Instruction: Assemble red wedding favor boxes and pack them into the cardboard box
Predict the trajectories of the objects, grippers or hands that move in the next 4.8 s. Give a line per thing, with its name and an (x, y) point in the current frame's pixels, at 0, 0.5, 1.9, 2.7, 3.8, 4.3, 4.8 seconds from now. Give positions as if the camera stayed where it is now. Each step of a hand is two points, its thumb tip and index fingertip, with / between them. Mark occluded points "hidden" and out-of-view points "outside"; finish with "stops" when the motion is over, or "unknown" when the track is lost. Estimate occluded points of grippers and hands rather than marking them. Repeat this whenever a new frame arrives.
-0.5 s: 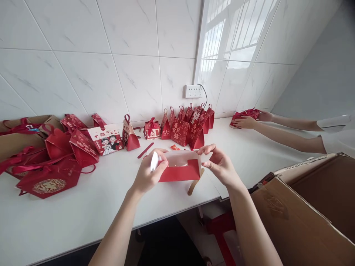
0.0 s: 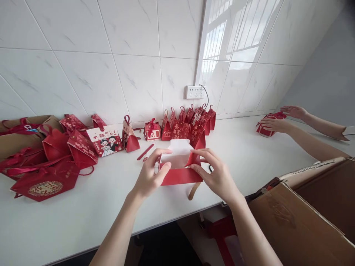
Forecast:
red folding favor box with window: (180, 166) (178, 165) (176, 162) (180, 168) (141, 162) (176, 170) (186, 183)
right hand: (192, 164)/(189, 153) (192, 167)/(186, 153) (180, 176)/(182, 167) (186, 175)/(185, 175) (203, 170)/(201, 170) (194, 180)/(198, 159) (196, 167)/(193, 167)

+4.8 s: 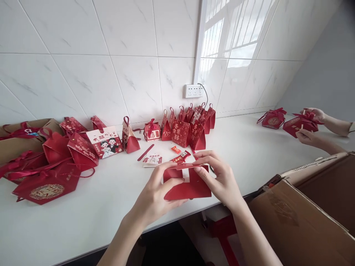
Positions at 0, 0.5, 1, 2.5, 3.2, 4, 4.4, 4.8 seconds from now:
red folding favor box with window: (186, 183) (177, 178) (146, 175) (144, 151) (155, 112) (189, 129) (182, 128) (177, 127)
small red wrapped candy: hidden hidden (198, 172) (212, 172) (220, 171) (217, 167) (218, 157) (207, 158)
left hand: (182, 194)/(184, 181) (172, 190)/(172, 178) (147, 187)/(141, 176) (136, 160)/(141, 155) (125, 115)/(137, 114) (186, 143)/(185, 129) (181, 141)/(179, 127) (176, 140)/(172, 126)
right hand: (196, 166)/(193, 166) (204, 171)/(199, 157) (194, 173)/(192, 168) (216, 170)/(216, 176) (217, 171)/(220, 172) (217, 168)/(217, 169) (219, 158)/(219, 160) (208, 155)/(207, 158)

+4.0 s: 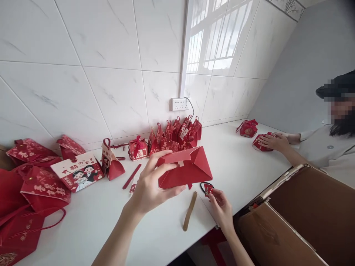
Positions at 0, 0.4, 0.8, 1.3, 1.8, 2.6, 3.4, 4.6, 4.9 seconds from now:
red folding favor box with window: (184, 168) (176, 166) (171, 166) (185, 179) (189, 188) (183, 196) (153, 228) (158, 218) (158, 218)
small red wrapped candy: (209, 189) (209, 178) (198, 177) hidden hidden hidden (195, 178) stops
left hand: (182, 184)/(179, 168) (177, 182)/(174, 167) (171, 182)/(166, 166) (183, 192)/(183, 177) (185, 201)/(185, 187) (164, 193)/(181, 194) outside/(154, 221) (156, 250)/(161, 207) (157, 250)/(159, 207)
right hand: (210, 193)/(209, 191) (210, 181)/(210, 180) (199, 176)/(198, 178) (198, 169)/(193, 154) (199, 183)/(193, 176) (193, 193)/(188, 175) (169, 226)/(159, 203) (163, 211)/(162, 202) (161, 213)/(162, 204)

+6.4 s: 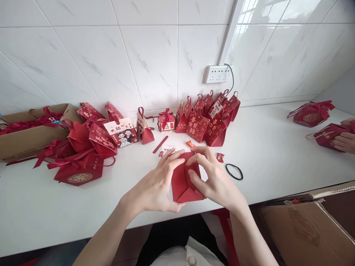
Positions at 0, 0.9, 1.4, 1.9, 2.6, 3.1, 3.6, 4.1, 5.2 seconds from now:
red folding favor box with window: (187, 178) (187, 171) (213, 177) (201, 173) (195, 174) (191, 177) (190, 177) (190, 177) (194, 186)
small red wrapped candy: (220, 157) (220, 157) (220, 157) (220, 157) (220, 157) (211, 150) hidden hidden hidden
small orange wrapped candy: (191, 145) (191, 145) (191, 145) (191, 145) (191, 145) (191, 145) (189, 144) (205, 141) hidden
left hand: (181, 202)/(188, 160) (191, 192)/(168, 151) (202, 216)/(200, 177) (192, 192)/(199, 164) (182, 166)/(188, 153) (180, 178)/(175, 150) (180, 181)/(173, 154) (180, 178)/(174, 152) (191, 196)/(179, 159)
right hand: (193, 170)/(189, 168) (189, 178)/(200, 152) unknown

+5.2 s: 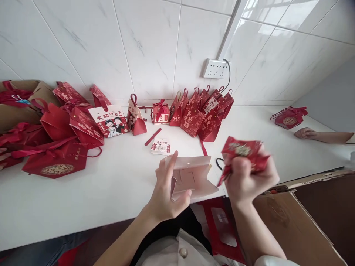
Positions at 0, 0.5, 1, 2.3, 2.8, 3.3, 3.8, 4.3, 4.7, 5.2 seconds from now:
red folding favor box with window: (190, 178) (187, 178) (187, 175) (188, 172) (183, 175) (178, 179) (177, 178) (161, 180) (168, 178) (178, 178)
long red snack packet: hidden (194, 168) (190, 172) (187, 176) hidden hidden hidden hidden hidden hidden
white illustrated wedding card: (161, 148) (161, 148) (161, 148) (161, 148) (161, 148) (161, 148) (161, 148) (161, 148) (177, 144) (182, 177)
left hand: (186, 189)/(176, 152) (187, 186)/(179, 149) (185, 184)/(177, 149) (183, 175)/(173, 146) (178, 168)/(174, 163) (171, 167)/(170, 170) (175, 173)/(171, 176) (154, 172)/(153, 175) (164, 170)/(162, 173) (170, 166)/(175, 165)

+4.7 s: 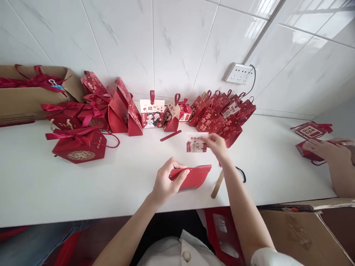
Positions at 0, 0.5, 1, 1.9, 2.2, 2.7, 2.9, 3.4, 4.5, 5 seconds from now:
red folding favor box with window: (190, 178) (200, 180) (201, 180) (205, 179) (204, 177) (204, 177) (208, 178) (206, 177) (221, 182) (219, 184)
white illustrated wedding card: (196, 145) (205, 180) (205, 182) (208, 179) (208, 178) (208, 177) (210, 180) (209, 178) (226, 185) (224, 188)
tan leather handle strap: (217, 185) (217, 185) (217, 185) (217, 185) (222, 182) (224, 180) (224, 176) (249, 174) (268, 169) (262, 169)
left hand: (186, 170)/(184, 172) (196, 167)/(198, 167) (201, 167)/(196, 168) (205, 167)/(203, 169) (203, 166)/(201, 170) (201, 167)/(201, 170) (205, 173)/(205, 175) (201, 170)/(204, 171) (222, 172)/(229, 174) (225, 177)/(226, 175)
right hand: (205, 137)/(210, 143) (216, 172)/(218, 174) (210, 170)/(214, 164) (231, 176)/(231, 171) (224, 178)/(224, 186) (220, 178)/(222, 183) (223, 181)/(223, 182) (247, 164)/(242, 171) (256, 165)/(261, 173) (254, 162)/(260, 172)

